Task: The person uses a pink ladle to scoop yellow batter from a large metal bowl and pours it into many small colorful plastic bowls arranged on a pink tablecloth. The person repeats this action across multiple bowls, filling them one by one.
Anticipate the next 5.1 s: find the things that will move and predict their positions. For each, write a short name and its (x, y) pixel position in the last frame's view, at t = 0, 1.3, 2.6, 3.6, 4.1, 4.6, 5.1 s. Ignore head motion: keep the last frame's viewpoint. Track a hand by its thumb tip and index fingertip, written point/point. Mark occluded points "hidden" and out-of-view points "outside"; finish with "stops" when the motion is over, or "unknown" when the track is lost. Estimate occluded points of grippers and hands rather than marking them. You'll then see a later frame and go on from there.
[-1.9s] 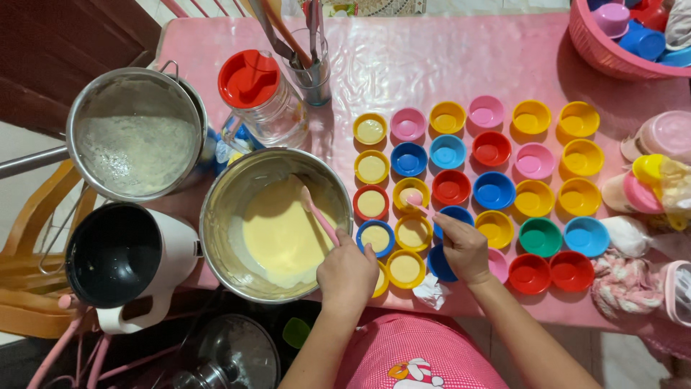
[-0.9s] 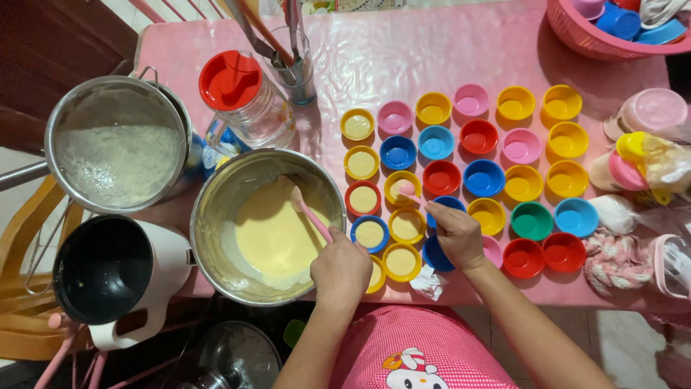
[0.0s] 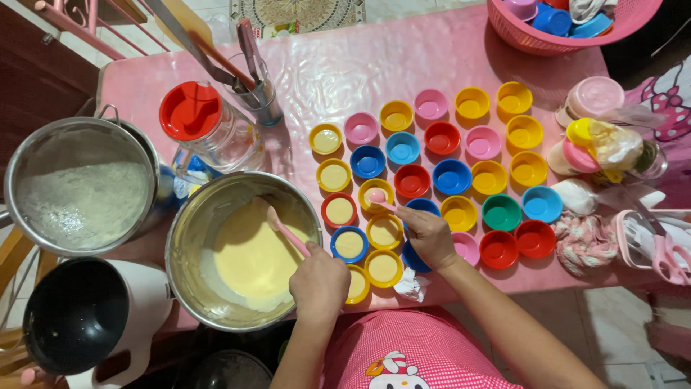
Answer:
small pink measuring ladle: (388, 204) (388, 209) (392, 207) (299, 251) (280, 262) (277, 279) (289, 232)
long pink spatula: (293, 238) (284, 242) (283, 243) (251, 270) (239, 277) (230, 277) (243, 274)
left hand: (330, 259)/(308, 243) (323, 271)/(302, 248) (329, 265)/(302, 249) (265, 309)/(251, 300) (255, 318)/(243, 310) (245, 321)/(234, 313) (259, 324)/(246, 314)
right hand: (405, 222)/(394, 208) (409, 222)/(393, 216) (411, 217)/(401, 212) (318, 242)/(306, 231) (295, 252)/(290, 254) (286, 267)/(284, 266) (309, 220)/(298, 225)

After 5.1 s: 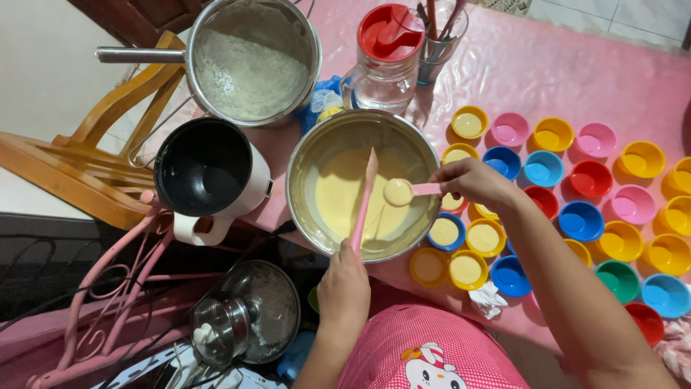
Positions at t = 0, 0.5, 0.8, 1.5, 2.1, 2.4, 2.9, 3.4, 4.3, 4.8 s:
small pink measuring ladle: (418, 190) (436, 166) (432, 160) (417, 171) (483, 173) (517, 177) (523, 205) (520, 211) (525, 217) (524, 215)
long pink spatula: (364, 205) (395, 211) (393, 221) (386, 220) (390, 200) (405, 201) stops
left hand: (360, 256)/(348, 241) (387, 277)/(374, 253) (386, 293)/(371, 265) (385, 275)/(366, 251) (397, 248)/(380, 224) (418, 253)/(401, 224) (426, 250)/(400, 221) (429, 247)/(404, 220) stops
right hand: (444, 188)/(429, 188) (458, 173)/(449, 168) (451, 168)/(441, 162) (438, 177)/(428, 171) (506, 184)/(500, 171) (530, 193)/(528, 177) (541, 223)/(540, 209) (541, 228)/(537, 222) stops

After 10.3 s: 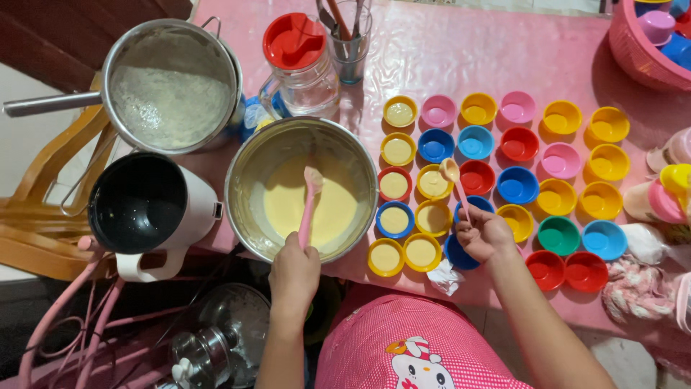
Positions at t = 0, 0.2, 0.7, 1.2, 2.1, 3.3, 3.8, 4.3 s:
small pink measuring ladle: (459, 188) (448, 180) (339, 202) (324, 209) (343, 182) (361, 158) (370, 171) (403, 154)
long pink spatula: (308, 214) (305, 214) (295, 217) (283, 213) (291, 208) (354, 212) (345, 208) (354, 206)
left hand: (308, 249)/(297, 237) (306, 250)/(297, 242) (299, 257)/(289, 247) (288, 255)/(277, 245) (294, 264)/(280, 250) (363, 268)/(344, 250) (362, 251)/(342, 237) (388, 235)/(354, 221)
right hand: (468, 210)/(462, 206) (459, 200)/(453, 198) (356, 195)/(354, 192) (335, 199)/(333, 204) (361, 168)/(352, 176) (381, 155)/(373, 155) (390, 168)/(382, 162) (422, 155)/(416, 145)

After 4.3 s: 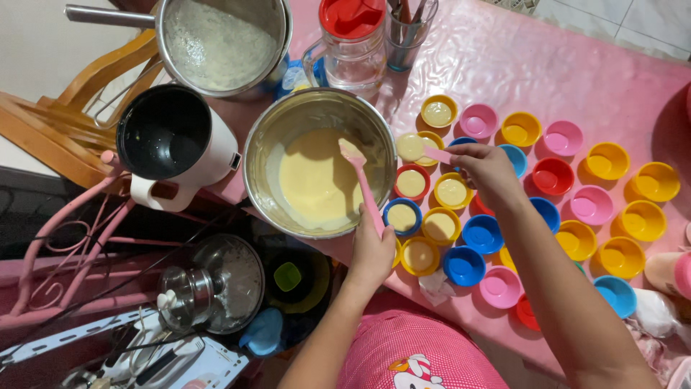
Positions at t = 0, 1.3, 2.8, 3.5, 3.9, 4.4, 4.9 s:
small pink measuring ladle: (430, 152) (489, 156) (486, 163) stops
long pink spatula: (366, 191) (376, 173) stops
left hand: (392, 229)/(362, 206) (416, 214)/(372, 187) stops
right hand: (448, 159)/(445, 147) (506, 170)/(507, 161) (503, 176)/(497, 174) stops

